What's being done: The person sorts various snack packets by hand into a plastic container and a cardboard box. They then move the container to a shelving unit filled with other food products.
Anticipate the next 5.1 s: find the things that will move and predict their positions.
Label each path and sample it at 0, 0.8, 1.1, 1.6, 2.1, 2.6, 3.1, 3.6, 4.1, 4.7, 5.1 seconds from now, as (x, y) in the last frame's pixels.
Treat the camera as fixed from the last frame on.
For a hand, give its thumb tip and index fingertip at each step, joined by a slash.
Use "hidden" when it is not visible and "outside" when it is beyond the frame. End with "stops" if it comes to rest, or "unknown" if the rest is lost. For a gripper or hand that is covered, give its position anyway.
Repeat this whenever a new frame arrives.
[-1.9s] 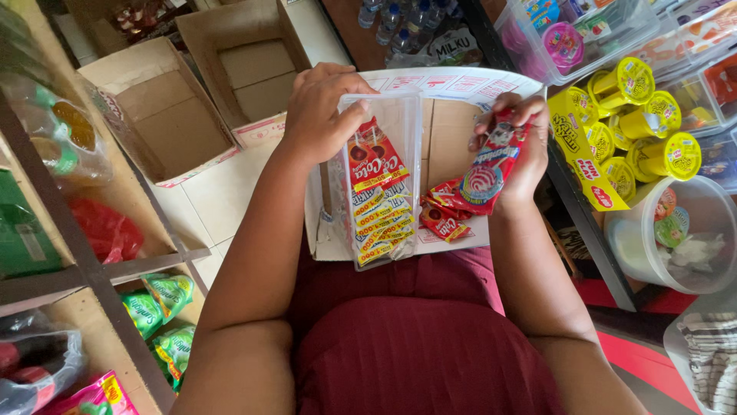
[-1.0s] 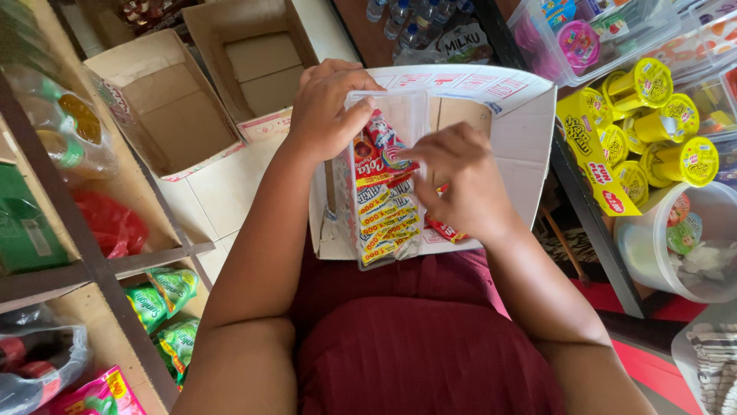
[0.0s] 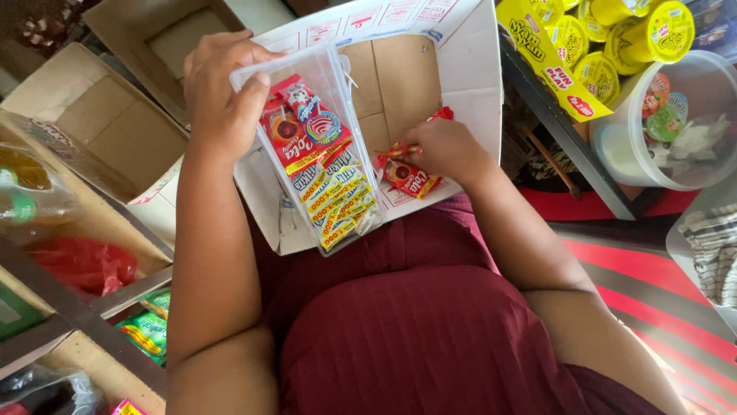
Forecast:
clear plastic container: (313, 150) (317, 147) (315, 156) (319, 163) (316, 163) (318, 165) (319, 163) (307, 156) stops
white cardboard box: (374, 121) (373, 119) (366, 129) (362, 137) (361, 138) (362, 136) (366, 136) (364, 126) (361, 123) (357, 132) (352, 135)
red Cola candy packet: (428, 129) (450, 86) (464, 64) (323, 102) (282, 114) (287, 142) (278, 139) stops
red Cola candy packet: hidden (417, 135) (417, 135) (417, 135) (417, 135) (417, 135) (417, 135) (408, 128) (423, 119) (312, 106) (281, 123)
right hand: (409, 156)/(404, 147) (455, 87)/(459, 75) (478, 62)/(484, 58) (336, 110)/(333, 67) (308, 144)/(271, 133) (275, 161)/(268, 142) (323, 154)/(303, 140) (399, 142)/(396, 119) (422, 117)/(429, 96) (340, 146)/(329, 85) (300, 145)/(297, 124)

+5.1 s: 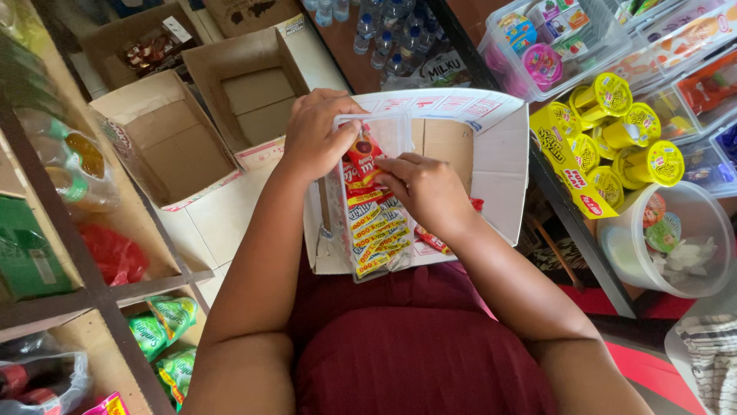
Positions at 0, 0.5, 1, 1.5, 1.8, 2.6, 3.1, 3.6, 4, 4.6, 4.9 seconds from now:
red Cola candy packet: (365, 161) (369, 144) (375, 155) (375, 151) (375, 151) hidden hidden hidden hidden hidden hidden
red Cola candy packet: (476, 205) (458, 199) (448, 195) (442, 193) (451, 176) (390, 162) (380, 144) (356, 163) (356, 159) (362, 160) (362, 160)
right hand: (380, 178)/(380, 163) (387, 155)/(384, 145) (397, 184)/(386, 169) (448, 207)/(452, 183) (450, 179)/(451, 166) (418, 186)/(405, 166) (375, 151)/(371, 129) (351, 170)/(350, 143) (367, 165)/(353, 154) (453, 166)/(447, 144) (431, 222)/(435, 208)

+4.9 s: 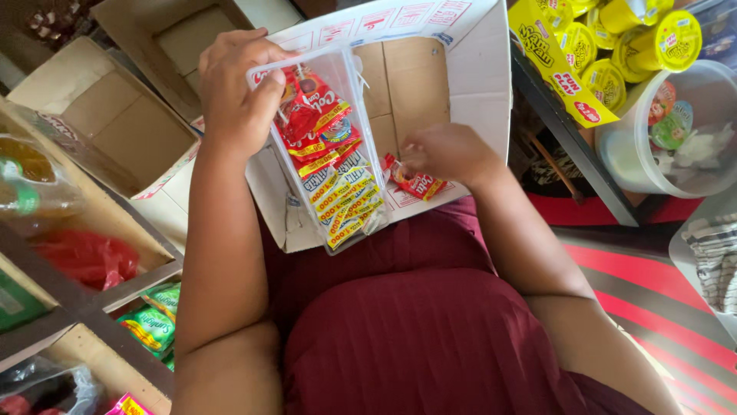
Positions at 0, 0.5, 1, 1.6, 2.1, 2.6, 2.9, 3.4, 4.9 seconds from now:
white cardboard box: (382, 121) (385, 117) (374, 128) (370, 128) (368, 127) (368, 127) (369, 126) (370, 122) (357, 125)
red Cola candy packet: (416, 180) (427, 131) (359, 132) (301, 87) (299, 100) (305, 92) (305, 92) (296, 82) (285, 102)
left hand: (283, 77)/(286, 60) (286, 75)/(290, 56) (280, 72)/(286, 59) (277, 70)/(285, 59) (275, 70)/(282, 57) (273, 64)/(280, 53) (272, 65)/(279, 55) (266, 53)/(274, 52) (262, 172)/(222, 129)
right hand: (404, 171)/(407, 153) (435, 135)/(427, 106) (366, 132)/(355, 116) (324, 104)/(308, 91) (335, 118)/(305, 99) (356, 127)/(326, 84) (379, 136)/(382, 84) (367, 181)/(365, 124) (377, 211)/(367, 205)

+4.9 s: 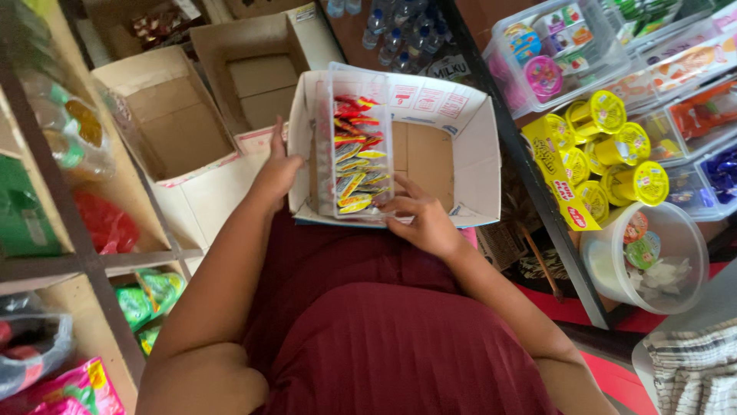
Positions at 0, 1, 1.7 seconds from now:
clear plastic container: (358, 144) (263, 129) (284, 109)
white cardboard box: (395, 150) (300, 111) (189, 153)
red Cola candy packet: (356, 104) (224, 84) (256, 55)
left hand: (300, 162)/(281, 119) (246, 220)/(203, 164) (196, 218)/(149, 213)
right hand: (390, 220)/(384, 212) (335, 189)/(333, 179) (346, 184)/(345, 180)

